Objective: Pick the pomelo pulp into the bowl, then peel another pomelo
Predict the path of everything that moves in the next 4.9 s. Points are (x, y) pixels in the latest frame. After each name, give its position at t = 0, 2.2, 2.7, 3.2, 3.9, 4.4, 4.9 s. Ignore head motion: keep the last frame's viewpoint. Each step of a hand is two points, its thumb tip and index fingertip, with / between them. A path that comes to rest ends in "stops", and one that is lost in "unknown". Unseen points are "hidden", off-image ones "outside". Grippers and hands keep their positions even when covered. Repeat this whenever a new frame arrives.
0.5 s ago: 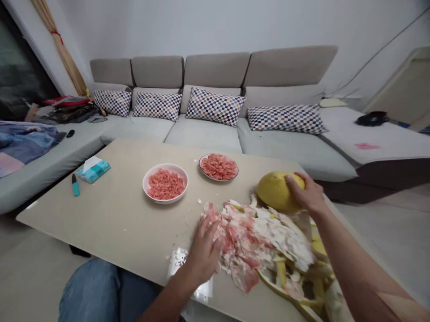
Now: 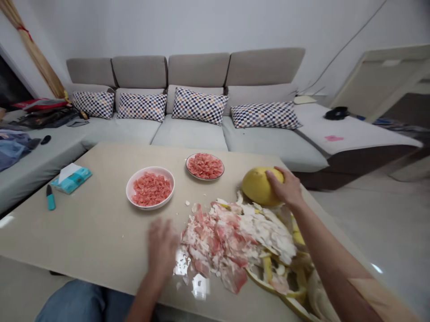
whole yellow pomelo: hidden hidden (224, 190) (187, 204) (118, 261) (107, 268) (114, 261)
white bowl of pomelo pulp: (150, 188) (150, 188) (150, 188) (150, 188) (150, 188) (145, 188) (139, 176)
left hand: (170, 238)/(166, 225) (203, 188)/(206, 188) (206, 188)/(205, 184) (166, 200)/(170, 192) (121, 262)/(112, 236) (107, 274)/(96, 245) (115, 266)/(100, 238)

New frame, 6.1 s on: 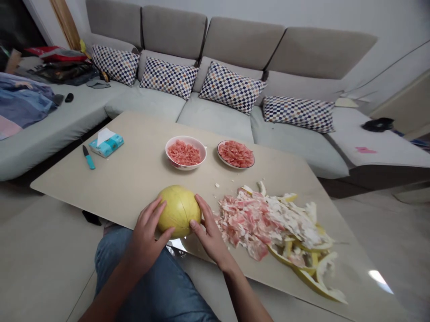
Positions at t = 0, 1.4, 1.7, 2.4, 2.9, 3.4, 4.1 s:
left hand: (169, 227)/(167, 204) (180, 215)/(174, 187) (174, 215)/(169, 187) (173, 218)/(167, 190) (170, 215)/(162, 190) (175, 218)/(167, 191) (174, 220)/(166, 194)
right hand: (191, 220)/(195, 197) (186, 216)/(191, 189) (195, 214)/(190, 194) (190, 217)/(187, 208) (184, 219)/(187, 206) (192, 214)/(188, 215) (193, 220)/(188, 214)

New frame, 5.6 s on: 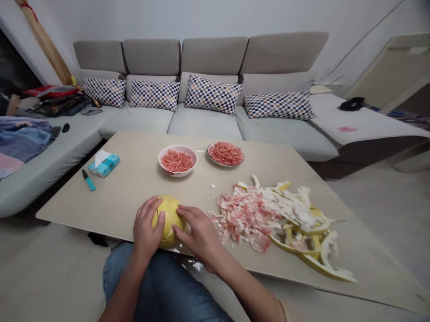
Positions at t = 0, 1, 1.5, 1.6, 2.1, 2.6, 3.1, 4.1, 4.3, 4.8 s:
small yellow rind piece: hidden hidden (182, 214) (180, 217) (191, 216) (212, 217) (230, 219) stops
left hand: (161, 212)/(162, 200) (164, 215)/(166, 202) (164, 215)/(166, 203) (163, 216)/(166, 203) (169, 219)/(172, 206) (167, 214)/(166, 207) (167, 217)/(169, 203) (169, 219)/(172, 208) (167, 219)/(171, 208) (171, 223)/(174, 210)
right hand: (176, 225)/(174, 210) (180, 225)/(177, 214) (186, 216)/(181, 213) (183, 219)/(179, 211) (195, 213)/(189, 212) (231, 207)/(221, 202) (182, 223)/(177, 215) (183, 222)/(181, 220) (184, 221)/(179, 217) (187, 226)/(184, 219)

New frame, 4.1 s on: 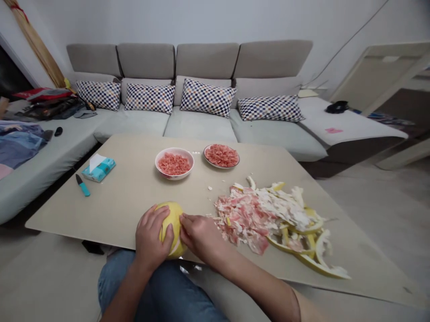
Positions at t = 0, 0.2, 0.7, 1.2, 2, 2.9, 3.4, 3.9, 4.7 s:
whole yellow pomelo: (169, 230) (168, 231) (171, 232) (172, 235) (172, 238) (174, 237) (176, 241) (176, 242) (180, 259)
long thin strip of pomelo peel: hidden hidden hidden (191, 226) (196, 229) (193, 226) (193, 235) (198, 232) (207, 259)
left hand: (168, 225)/(170, 213) (166, 225)/(169, 213) (170, 229)/(172, 216) (171, 235)/(175, 222) (172, 245)/(177, 230) (174, 234)/(171, 215) (178, 246)/(175, 224) (179, 247)/(176, 226) (182, 276)/(178, 255)
right hand: (182, 228)/(180, 226) (183, 226)/(178, 223) (187, 231)/(182, 224) (193, 226)/(186, 226) (194, 228)/(187, 228) (190, 226)/(184, 225) (190, 239)/(185, 228) (196, 231)/(188, 228) (196, 249)/(192, 236)

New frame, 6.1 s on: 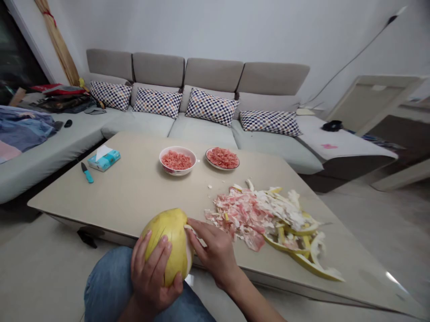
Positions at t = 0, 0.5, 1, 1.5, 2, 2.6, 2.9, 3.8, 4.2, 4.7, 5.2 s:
whole yellow pomelo: (167, 246) (169, 245) (169, 242) (166, 214) (166, 214) (173, 213) (173, 213) (175, 214) (174, 215) (161, 212) (164, 211)
long thin strip of pomelo peel: (189, 228) (190, 223) (224, 201) (246, 205) (245, 219) stops
left hand: (176, 268)/(172, 247) (178, 267)/(175, 246) (171, 260)/(169, 240) (164, 199)/(161, 190) (164, 196)/(160, 188) (174, 198)/(170, 189) (174, 198)/(171, 190) (179, 197)/(173, 190) (172, 197)/(170, 189) (155, 203)/(162, 196) (161, 218)/(166, 200)
right hand: (192, 229)/(185, 222) (192, 227)/(183, 222) (224, 200)/(220, 196) (248, 202)/(248, 192) (185, 226)/(182, 210) (184, 228)/(187, 213) (184, 228)/(188, 220) (189, 227)/(188, 220) (182, 226)/(187, 208) (165, 222)/(170, 197) (164, 220)/(170, 196)

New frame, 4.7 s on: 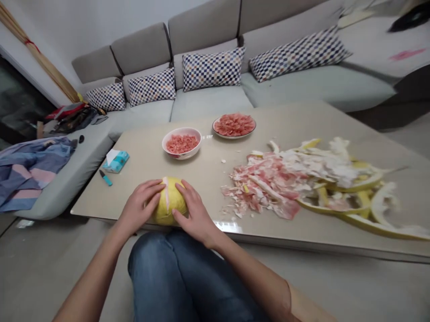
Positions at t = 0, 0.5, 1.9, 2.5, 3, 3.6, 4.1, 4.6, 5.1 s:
tiny yellow rind bit: hidden hidden hidden hidden hidden hidden hidden (174, 241) (230, 189)
left hand: (159, 195)/(166, 186) (168, 207)/(170, 189) (159, 200)/(165, 194) (159, 199)/(163, 196) (147, 197)/(151, 206) (159, 212)/(167, 204) (158, 215)/(167, 211) (178, 239)/(176, 246) (156, 211)/(153, 197)
right hand: (175, 210)/(175, 185) (174, 209)/(175, 184) (168, 210)/(170, 187) (168, 212)/(169, 189) (170, 212)/(173, 188) (172, 213)/(175, 188) (170, 213)/(174, 188) (179, 245)/(167, 234) (237, 194)/(227, 190)

